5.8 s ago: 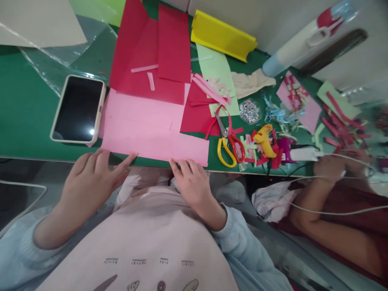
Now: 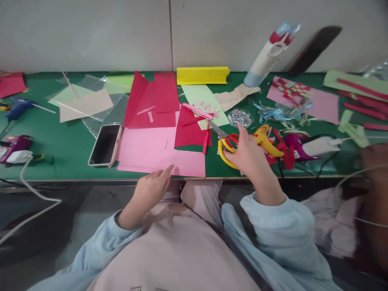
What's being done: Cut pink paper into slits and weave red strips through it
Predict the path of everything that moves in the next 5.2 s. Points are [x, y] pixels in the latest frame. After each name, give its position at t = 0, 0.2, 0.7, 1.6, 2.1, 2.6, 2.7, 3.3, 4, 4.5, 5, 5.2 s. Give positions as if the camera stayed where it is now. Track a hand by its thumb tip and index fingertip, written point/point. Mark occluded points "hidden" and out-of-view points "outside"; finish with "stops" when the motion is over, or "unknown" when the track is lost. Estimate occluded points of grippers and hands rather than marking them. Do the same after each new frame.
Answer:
pink paper sheet with folded edge: [159, 158] [159, 158] [168, 145] [152, 154] [147, 127] [146, 152] [148, 154] [147, 147] stops
scissors with yellow and red handles: [225, 141] [232, 144] [237, 195] [210, 208] [213, 205] [207, 198] [206, 200] [200, 216] [193, 211] [193, 212] [192, 209] [192, 209]
left hand: [167, 176]/[171, 167] [177, 176]/[179, 170] [174, 163]/[181, 161] [154, 159]/[154, 151] [133, 127]/[132, 130] [144, 155]/[131, 140] [140, 157]/[128, 142] [168, 177]/[169, 161] [170, 177]/[170, 159] [169, 177]/[169, 160] [169, 176]/[170, 159] [174, 178]/[170, 159]
right hand: [225, 150]/[239, 126] [224, 153]/[234, 138] [241, 204]/[223, 187] [212, 214]/[199, 206] [214, 213]/[200, 204] [203, 209]/[196, 194] [201, 209]/[196, 196] [202, 216]/[188, 222] [197, 211]/[181, 217] [197, 212]/[180, 218] [196, 207]/[177, 213] [199, 204]/[178, 213]

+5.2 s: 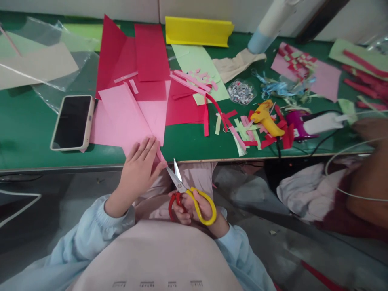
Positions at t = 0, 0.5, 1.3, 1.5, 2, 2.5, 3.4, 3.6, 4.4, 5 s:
pink paper sheet with folded edge: [129, 124] [131, 121] [153, 116] [153, 115] [153, 115] [154, 114] [153, 114] [153, 115] [152, 119] [155, 119]
scissors with yellow and red handles: [185, 192] [187, 190] [189, 191] [188, 192] [189, 191] [189, 191] [188, 191] [188, 192] [193, 194] [192, 192]
left hand: [165, 162]/[160, 140] [166, 163]/[162, 141] [174, 153]/[176, 140] [175, 154]/[174, 135] unknown
right hand: [194, 188]/[170, 198] [196, 186]/[170, 197] [199, 190]/[174, 193] [198, 192]/[173, 192] [202, 190]/[174, 193] [202, 191]/[174, 193] [201, 191]/[173, 193] [201, 192]/[173, 193] [205, 193]/[178, 197] [203, 190]/[178, 197]

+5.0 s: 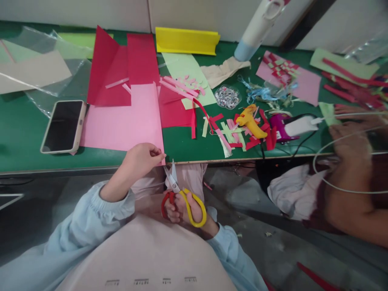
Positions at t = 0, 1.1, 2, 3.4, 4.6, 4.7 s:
pink paper sheet with folded edge: [143, 123] [142, 133] [142, 134] [140, 136] stops
scissors with yellow and red handles: [179, 192] [171, 204] stops
left hand: [165, 154]/[159, 160] [156, 171]/[151, 172] [151, 174]/[146, 174] [157, 176]/[149, 177] [154, 175]/[146, 177] [154, 175]/[146, 177]
right hand: [189, 190]/[166, 197] [173, 207]/[157, 203] [169, 210]/[154, 205] [173, 206]/[160, 209] [168, 208]/[158, 205] [168, 206]/[158, 204]

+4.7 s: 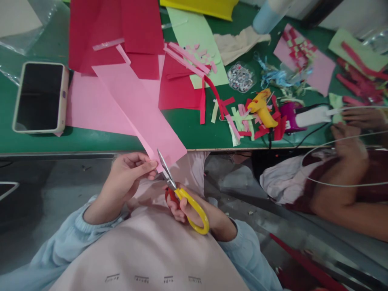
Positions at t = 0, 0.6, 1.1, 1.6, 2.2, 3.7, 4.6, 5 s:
pink paper sheet with folded edge: [142, 114] [142, 113] [141, 113] [133, 117] [132, 119] [128, 130] [124, 131] [112, 130]
scissors with yellow and red handles: [178, 192] [178, 192] [179, 192] [167, 191] [169, 192] [171, 200] stops
left hand: [161, 164]/[151, 165] [160, 164]/[151, 166] [157, 159]/[147, 161] [149, 164]/[141, 169] [144, 155]/[140, 159] [141, 164]/[134, 167] [140, 163]/[132, 167] [137, 165]/[130, 169]
right hand: [177, 196]/[163, 193] [179, 185]/[163, 191] [185, 197]/[164, 196] [171, 193]/[157, 198] [174, 197]/[157, 200] [171, 207]/[159, 206] [171, 210]/[160, 206] [181, 209]/[158, 211]

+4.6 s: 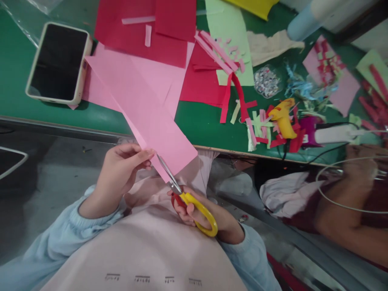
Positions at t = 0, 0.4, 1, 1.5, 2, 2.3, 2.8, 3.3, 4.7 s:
pink paper sheet with folded edge: [146, 113] [137, 109] [136, 109] [136, 109] [136, 111] [137, 111] [138, 114] [131, 110] [137, 117]
left hand: [157, 151]/[147, 154] [157, 151]/[147, 155] [157, 153]/[147, 155] [146, 145]/[143, 154] [146, 145]/[140, 153] [147, 145]/[140, 153] [148, 146]/[142, 153] [149, 146]/[142, 153] [154, 151]/[145, 155]
right hand: [185, 204]/[169, 199] [198, 206]/[168, 204] [194, 204]/[168, 201] [195, 204]/[169, 200] [195, 203]/[170, 202] [194, 203]/[170, 201] [193, 208]/[171, 199] [197, 201]/[170, 200] [192, 202]/[169, 199]

